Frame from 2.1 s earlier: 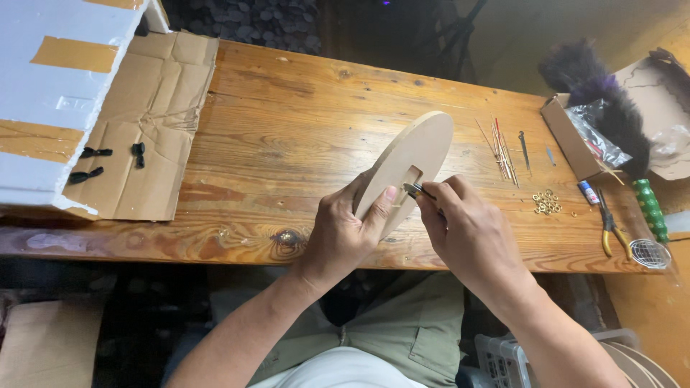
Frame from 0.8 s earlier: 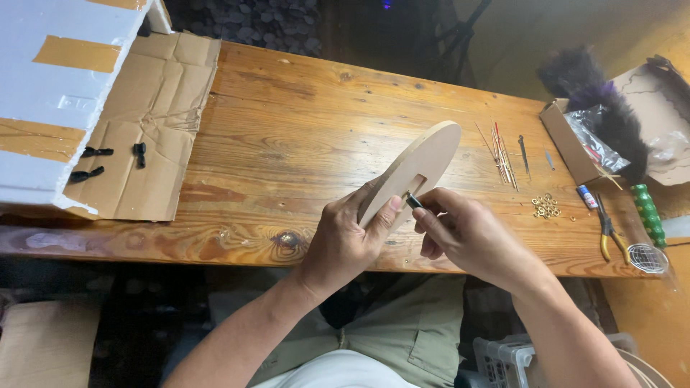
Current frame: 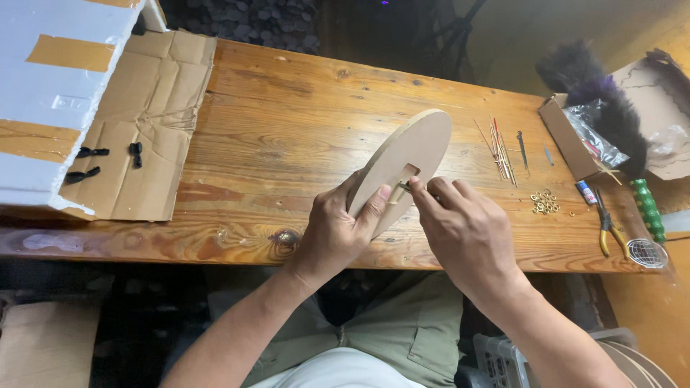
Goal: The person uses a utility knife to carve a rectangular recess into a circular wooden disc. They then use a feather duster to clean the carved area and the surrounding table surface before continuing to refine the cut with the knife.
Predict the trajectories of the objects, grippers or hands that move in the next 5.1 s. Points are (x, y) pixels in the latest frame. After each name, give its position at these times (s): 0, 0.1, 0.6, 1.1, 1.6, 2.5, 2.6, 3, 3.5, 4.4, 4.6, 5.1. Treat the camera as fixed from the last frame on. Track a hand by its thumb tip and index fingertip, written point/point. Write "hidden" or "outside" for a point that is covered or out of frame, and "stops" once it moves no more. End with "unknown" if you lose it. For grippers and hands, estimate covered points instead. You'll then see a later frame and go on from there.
round wooden disc: (399, 176) (396, 174) (399, 174) (403, 177) (395, 172) (393, 171) (394, 171) (397, 173) (398, 168) (392, 167) (391, 167) (372, 157)
orange and black utility knife: (428, 194) (430, 195) (422, 200) (441, 230) (425, 184) (437, 197) (436, 198) (415, 193) (436, 228) (429, 204) (439, 201) (460, 194)
left hand: (388, 187)/(389, 165) (386, 187)/(389, 163) (387, 185)/(388, 168) (389, 187)/(395, 167) (383, 183)/(385, 161) (383, 181)/(386, 159) (383, 180)/(387, 159) (384, 184)/(389, 162) (384, 182)/(393, 163) (376, 179)/(381, 164) (378, 178)/(381, 165) (356, 158)/(355, 143)
right hand: (428, 200)/(413, 189) (431, 202)/(416, 188) (415, 205)/(410, 188) (420, 199)/(401, 207) (436, 193)/(422, 176) (427, 198)/(407, 185) (425, 199)/(408, 184) (420, 197)/(412, 186) (419, 194)/(398, 200) (407, 200)/(402, 182) (420, 190)/(402, 179) (443, 196)/(451, 174)

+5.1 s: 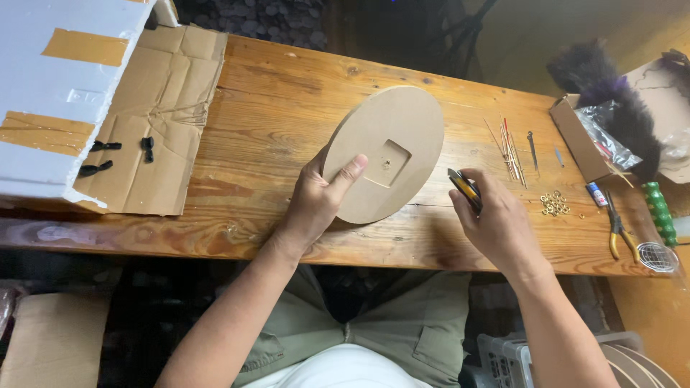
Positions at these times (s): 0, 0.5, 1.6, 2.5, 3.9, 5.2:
round wooden disc: (383, 155) (377, 152) (377, 152) (380, 153) (375, 148) (292, 87)
orange and black utility knife: (470, 194) (487, 193) (507, 211) stops
left hand: (367, 156)/(366, 141) (359, 148)/(356, 133) (363, 147)/(358, 135) (364, 145)/(361, 139) (381, 183)/(400, 171) (253, 111)/(244, 91)
right hand: (452, 195)/(460, 173) (477, 194)/(481, 180) (381, 169)/(383, 162) (396, 162)/(396, 164) (444, 159)/(451, 139) (655, 195)/(670, 194)

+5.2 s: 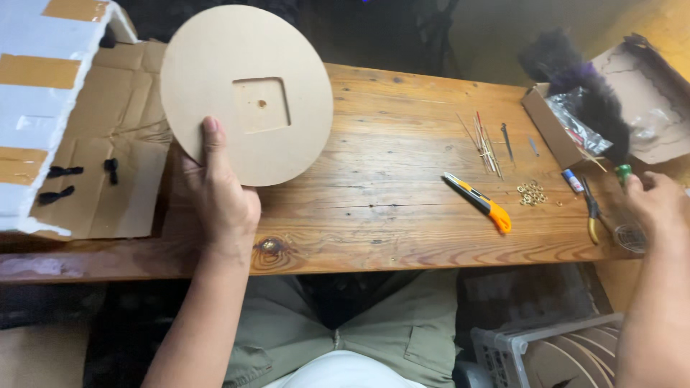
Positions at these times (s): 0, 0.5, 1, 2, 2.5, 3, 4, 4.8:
round wooden disc: (247, 96) (242, 96) (195, 87) (195, 91) (202, 93) (209, 109) (244, 84) (224, 67)
feather duster with green handle: (593, 102) (549, 133) (490, 172) (352, 113) (360, 35) (343, 29) (315, 99) (374, 99)
left hand: (206, 124)/(198, 104) (173, 120)/(181, 97) (103, 124)/(120, 91) (91, 97)/(119, 89) (102, 99)/(140, 98) (140, 106)/(154, 102) (188, 62)/(191, 62) (167, 75)/(178, 61)

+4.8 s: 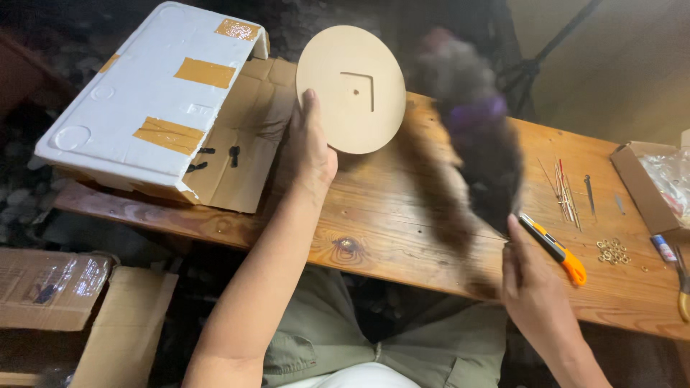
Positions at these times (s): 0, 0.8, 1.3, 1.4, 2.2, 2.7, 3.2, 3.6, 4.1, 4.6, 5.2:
round wooden disc: (350, 91) (400, 159) (396, 161) (396, 161) (396, 161) (396, 161) (395, 162) (398, 158) (330, 51) (358, 89) (367, 104)
feather duster with green handle: (481, 135) (547, 155) (417, 201) (459, 168) (487, 142) (502, 104) (474, 87) (468, 85) (446, 168) (522, 99) (480, 107)
left hand: (307, 91)/(310, 81) (386, 195)/(409, 165) (386, 211)/(356, 130) (388, 212)/(357, 132) (378, 183)/(346, 146) (381, 170)/(350, 137) (378, 149)/(345, 123) (358, 124)/(360, 126) (238, 24)/(251, 35) (283, 71)/(292, 79) (310, 87)/(313, 85)
right hand: (505, 259)/(509, 221) (551, 264)/(549, 234) (486, 287)/(474, 247) (507, 261)/(500, 225) (509, 231)/(507, 204) (501, 193)/(504, 177) (449, 173)/(462, 187) (444, 173)/(450, 183) (540, 247)/(532, 228) (533, 176)/(534, 169) (497, 211)/(498, 187)

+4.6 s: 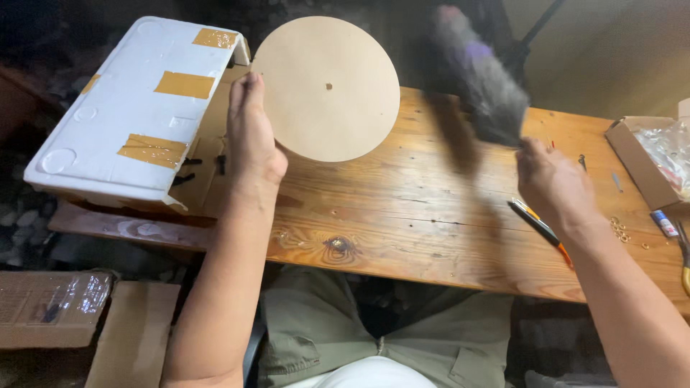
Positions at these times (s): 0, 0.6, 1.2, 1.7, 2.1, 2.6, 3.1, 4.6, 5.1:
round wooden disc: (326, 88) (343, 101) (362, 119) (378, 133) (390, 132) (430, 111) (435, 122) stops
orange and black utility knife: (542, 230) (542, 230) (542, 230) (542, 230) (542, 230) (542, 230) (542, 230) (457, 156) (455, 148)
feather duster with green handle: (487, 84) (446, 96) outside outside outside stops
left hand: (254, 77)/(265, 83) (287, 89)/(291, 86) (302, 105)/(309, 105) (319, 109)/(329, 105) (333, 103)/(341, 112) (378, 77)/(388, 92) (406, 109)/(408, 104) (417, 123)/(411, 136) (418, 124)/(407, 137)
right hand: (521, 158)/(522, 151) (487, 197)/(486, 172) outside outside unknown

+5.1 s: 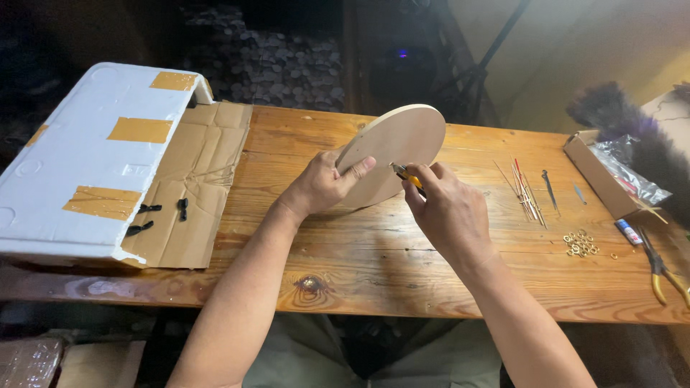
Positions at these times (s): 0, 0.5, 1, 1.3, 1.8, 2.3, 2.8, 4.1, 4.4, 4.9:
orange and black utility knife: (415, 181) (407, 174) (407, 176) (415, 183) (405, 173) (410, 179) (403, 173) (423, 185) (404, 175) (416, 187)

